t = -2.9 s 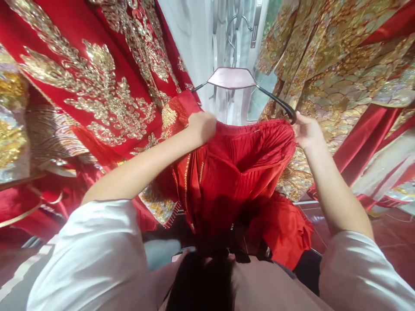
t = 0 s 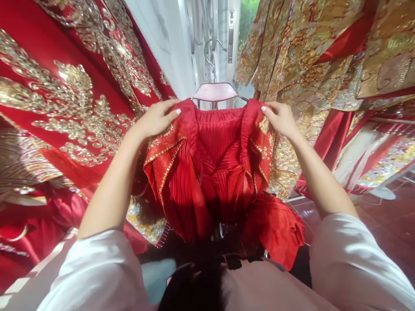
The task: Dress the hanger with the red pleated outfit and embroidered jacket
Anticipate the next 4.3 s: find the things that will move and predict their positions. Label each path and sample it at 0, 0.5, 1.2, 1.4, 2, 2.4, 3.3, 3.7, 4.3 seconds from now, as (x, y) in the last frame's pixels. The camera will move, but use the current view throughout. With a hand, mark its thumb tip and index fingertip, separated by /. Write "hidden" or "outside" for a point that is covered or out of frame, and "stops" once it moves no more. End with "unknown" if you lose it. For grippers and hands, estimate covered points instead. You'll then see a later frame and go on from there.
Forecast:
red pleated outfit with gold trim: (213, 164) (214, 166) (214, 165) (216, 167) (214, 171) (216, 166) (220, 162) (222, 163) (221, 158)
left hand: (181, 111)/(186, 105) (183, 112)/(180, 108) (177, 114)/(177, 99) (181, 122)/(188, 103) (186, 103)/(189, 106) (189, 97)/(192, 98) (203, 168)/(201, 175) (214, 177)/(209, 177) unknown
right hand: (261, 105)/(262, 113) (282, 104)/(274, 119) (265, 117)/(269, 122) (258, 115)/(258, 108) (235, 94)/(243, 104) (240, 102)/(241, 107) (241, 165)/(249, 171) (250, 173)/(256, 177) (240, 200)/(239, 196)

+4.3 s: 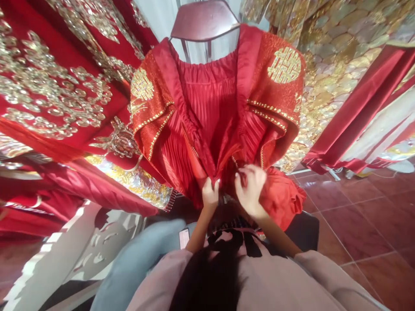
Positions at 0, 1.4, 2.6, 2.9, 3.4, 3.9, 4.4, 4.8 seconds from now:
red pleated outfit with gold trim: (217, 130) (220, 127) (218, 125) (220, 124) (217, 128) (211, 133) (214, 135) (217, 142)
right hand: (237, 175)/(236, 171) (214, 161)/(213, 169) (216, 134)/(215, 142) (218, 134)/(221, 143) (217, 135)/(222, 149) (239, 99)/(233, 91) (266, 9)/(267, 20) (254, 48)/(261, 38)

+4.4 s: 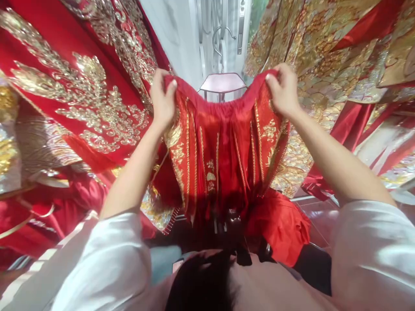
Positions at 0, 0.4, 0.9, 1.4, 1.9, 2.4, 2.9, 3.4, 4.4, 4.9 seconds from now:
left hand: (175, 85)/(177, 83) (179, 90)/(179, 99) (218, 140)/(213, 145) (223, 150)/(224, 158) (226, 169)/(224, 176) (222, 156)/(225, 161) (222, 155)/(219, 163) (225, 155)/(221, 165) (228, 155)/(229, 161) (222, 142)/(220, 150)
right hand: (262, 77)/(264, 82) (256, 97)/(260, 90) (235, 135)/(239, 136) (226, 147)/(225, 154) (220, 157)/(221, 156) (216, 159)/(221, 161) (230, 151)/(233, 152) (225, 153)/(230, 148) (232, 152)/(229, 154) (244, 132)/(249, 153)

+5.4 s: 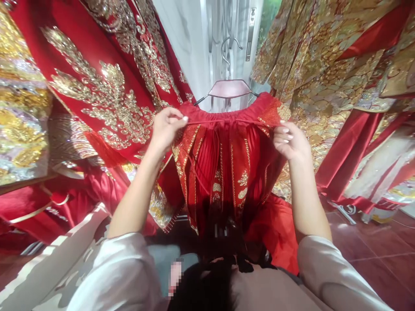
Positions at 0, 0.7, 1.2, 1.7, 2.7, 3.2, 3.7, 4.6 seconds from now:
left hand: (195, 122)/(187, 122) (196, 133)/(196, 133) (194, 105)/(190, 109) (182, 117)/(186, 121) (224, 122)/(223, 126) (215, 117)/(215, 118) (212, 115)/(210, 120) (204, 101)/(201, 101)
right hand: (274, 119)/(284, 129) (242, 114)/(246, 123) (238, 119)/(234, 118) (245, 120)/(249, 121) (228, 118)/(224, 123) (237, 111)/(239, 114) (240, 114)/(242, 118) (275, 112)/(276, 103)

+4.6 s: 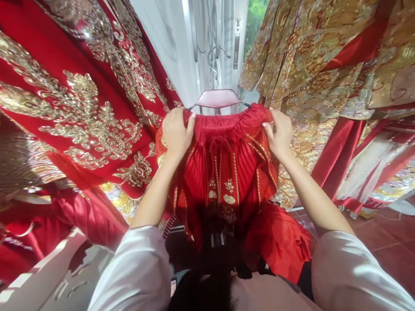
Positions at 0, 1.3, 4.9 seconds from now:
red embroidered jacket: (283, 240) (283, 240) (33, 242)
left hand: (192, 112)/(189, 112) (177, 105)/(179, 122) unknown
right hand: (265, 121)/(265, 112) (258, 109)/(265, 121) (124, 112)/(104, 122)

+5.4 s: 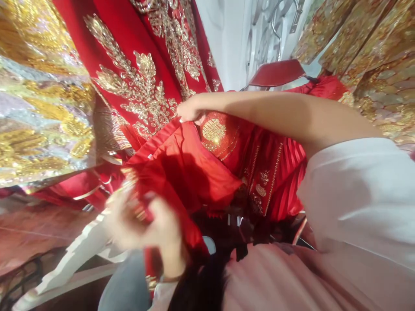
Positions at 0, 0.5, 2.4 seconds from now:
red embroidered jacket: (178, 177) (204, 179) (179, 140)
right hand: (183, 123)/(189, 124) (197, 117)/(195, 116) (230, 76)/(232, 82)

